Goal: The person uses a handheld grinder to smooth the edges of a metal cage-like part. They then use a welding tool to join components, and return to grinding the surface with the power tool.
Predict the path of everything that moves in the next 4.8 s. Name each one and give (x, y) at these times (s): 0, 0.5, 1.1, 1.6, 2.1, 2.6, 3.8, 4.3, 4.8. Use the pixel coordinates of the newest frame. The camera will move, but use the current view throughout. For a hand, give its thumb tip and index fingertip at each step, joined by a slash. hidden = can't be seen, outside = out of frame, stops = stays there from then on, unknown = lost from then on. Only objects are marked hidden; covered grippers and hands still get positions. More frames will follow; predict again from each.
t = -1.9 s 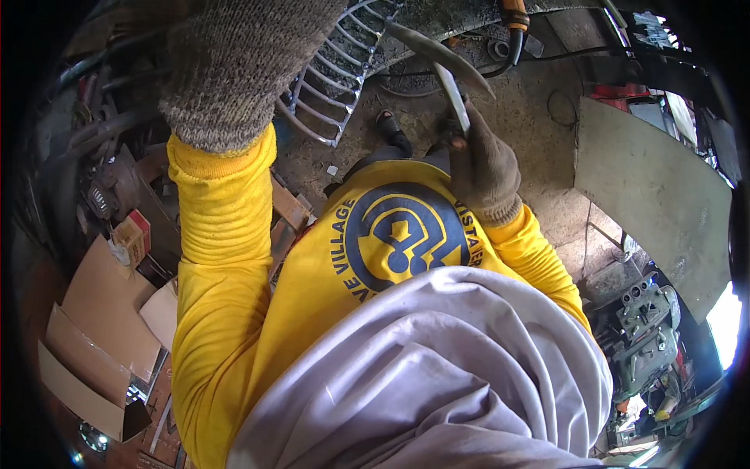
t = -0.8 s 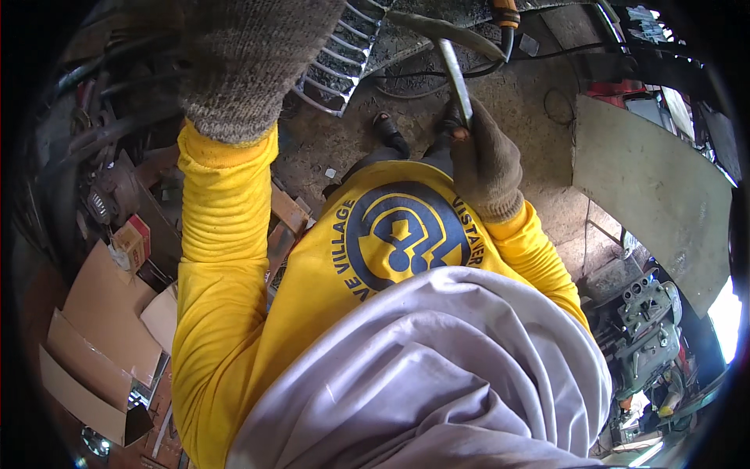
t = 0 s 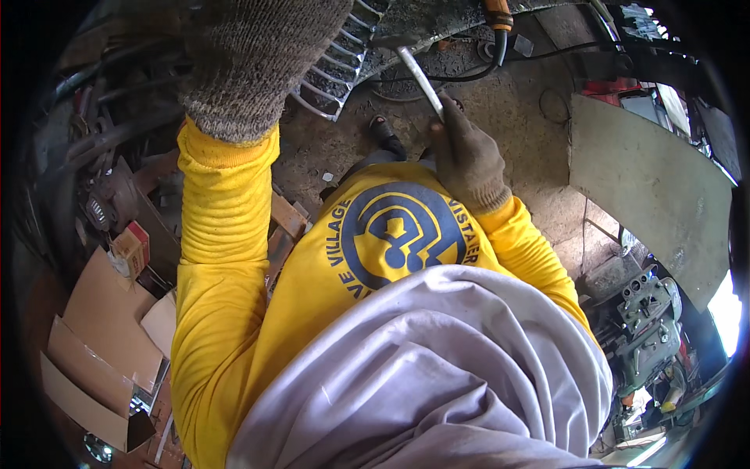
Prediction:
metal chipping hammer: (415, 70) (589, 35) outside (552, 3) stops
curved metal wire cage: (347, 45) (325, 24) (327, 8) outside outside outside outside stops
orange angle grinder: (497, 8) (497, 8) (497, 8) (497, 8) (497, 8) outside outside (616, 38) (656, 122)
left hand: outside outside outside outside outside outside (273, 52)/(258, 37) (621, 142)/(605, 76) (604, 164)/(600, 87)
right hand: (435, 131)/(441, 95) (577, 63)/(555, 52) (542, 12)/(532, 15) (600, 62)/(606, 52) (535, 72)/(543, 57) (485, 24)/(488, 27) (513, 39)/(508, 47) (518, 172)/(549, 139) (545, 182)/(564, 126)

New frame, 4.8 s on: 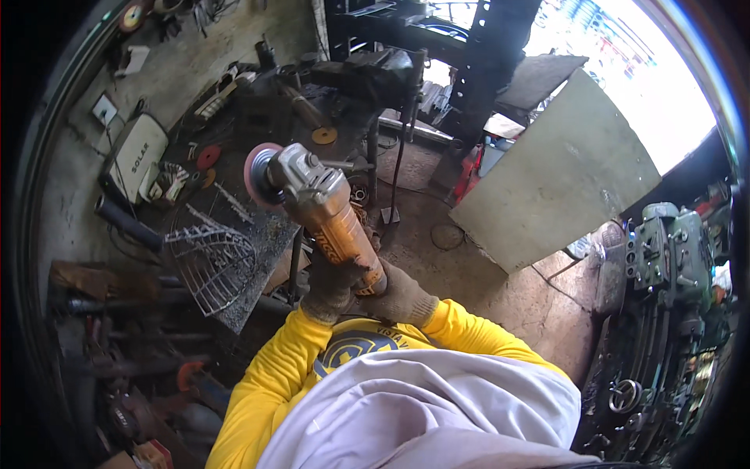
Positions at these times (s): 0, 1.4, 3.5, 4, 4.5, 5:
curved metal wire cage: (213, 263) (219, 252) hidden (263, 258) (270, 256) (279, 255)
orange angle grinder: (332, 223) (385, 256) (288, 302) (273, 297) (285, 302) (285, 302)
left hand: (365, 265)/(347, 227) (168, 258)/(158, 252) unknown
right hand: (355, 306)/(353, 266) (400, 270)/(393, 234) (329, 337)/(328, 302) (319, 331)/(316, 296) (330, 336)/(333, 303) (329, 335)/(332, 301)

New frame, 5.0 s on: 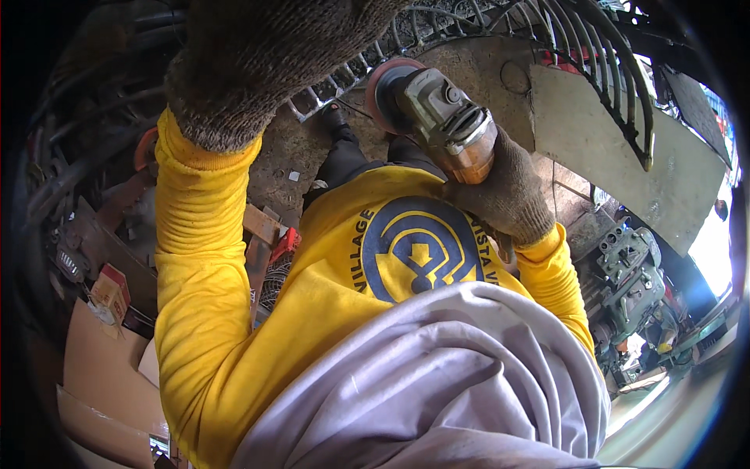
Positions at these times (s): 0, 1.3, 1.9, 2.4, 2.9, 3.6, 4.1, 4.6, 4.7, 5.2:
curved metal wire cage: (451, 21) (471, 22) (482, 27) (486, 36) (474, 35) (491, 40) (502, 42) (510, 43) (511, 44) (493, 43)
orange angle grinder: (452, 131) (457, 129) (460, 127) (457, 126) (460, 134) (455, 129) (454, 124) (456, 125) (454, 123) (468, 129)
left hand: outside outside outside (423, 8)/outside outside outside outside outside outside outside

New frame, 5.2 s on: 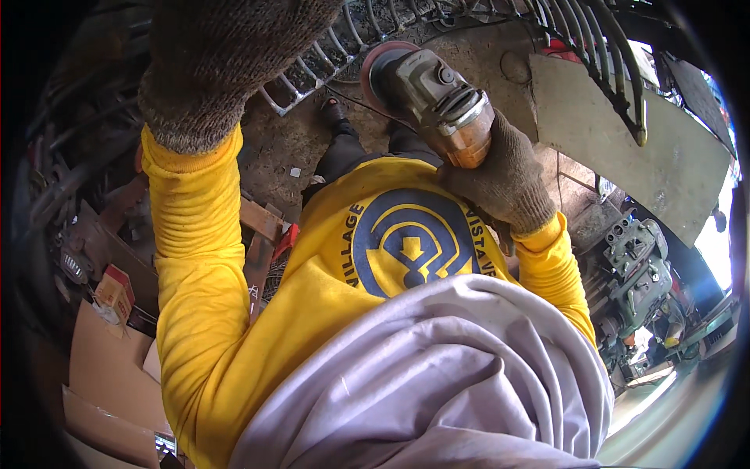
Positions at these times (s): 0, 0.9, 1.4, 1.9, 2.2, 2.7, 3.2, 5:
curved metal wire cage: (445, 12) (476, 19) (477, 23) (462, 22) (463, 25) (475, 16) (467, 25) (496, 37)

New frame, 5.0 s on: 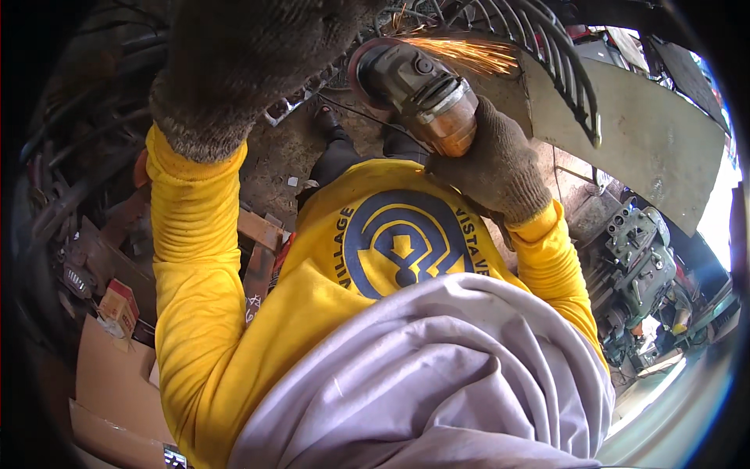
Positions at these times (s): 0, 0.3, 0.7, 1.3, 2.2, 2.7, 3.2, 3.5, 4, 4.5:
curved metal wire cage: (457, 16) (452, 14) (445, 16) (465, 18) (463, 20) (474, 16) (491, 23) (474, 29) (483, 22) (492, 26)
orange angle grinder: (432, 104) (430, 108) (436, 111) (420, 102) (435, 105) (420, 100) (416, 99) (433, 104) (422, 97) (430, 95)
right hand: (439, 165)/(454, 108) (436, 168)/(450, 112) (438, 173)/(455, 115) (420, 160)/(446, 110) (430, 165)/(455, 116) (426, 161)/(444, 106) (423, 160)/(438, 104) (432, 160)/(453, 112) (424, 152)/(448, 105) (429, 150)/(452, 101)

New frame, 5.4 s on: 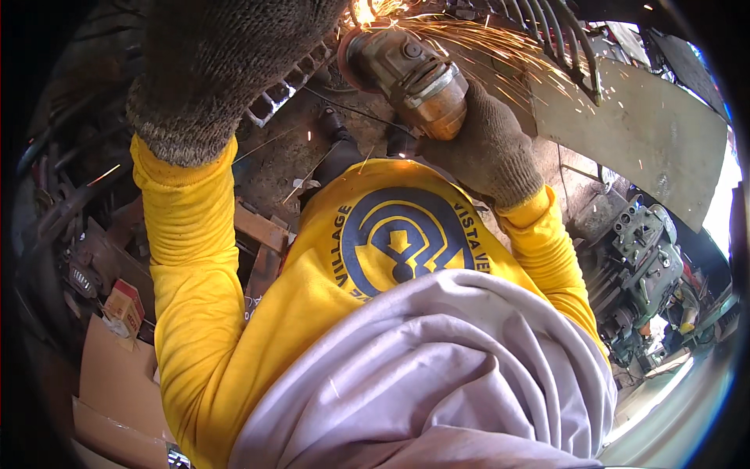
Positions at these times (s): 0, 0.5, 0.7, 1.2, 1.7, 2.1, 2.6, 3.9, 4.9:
curved metal wire cage: (469, 7) (356, 18) (315, 41) (398, 3) outside outside (456, 1) outside outside
right hand: (423, 142)/(445, 97) (432, 154)/(454, 101) (428, 158)/(448, 102) (414, 148)/(432, 91) (411, 141)/(438, 94) (419, 146)/(438, 95) (425, 158)/(444, 99) (418, 158)/(439, 104) (419, 160)/(442, 104)

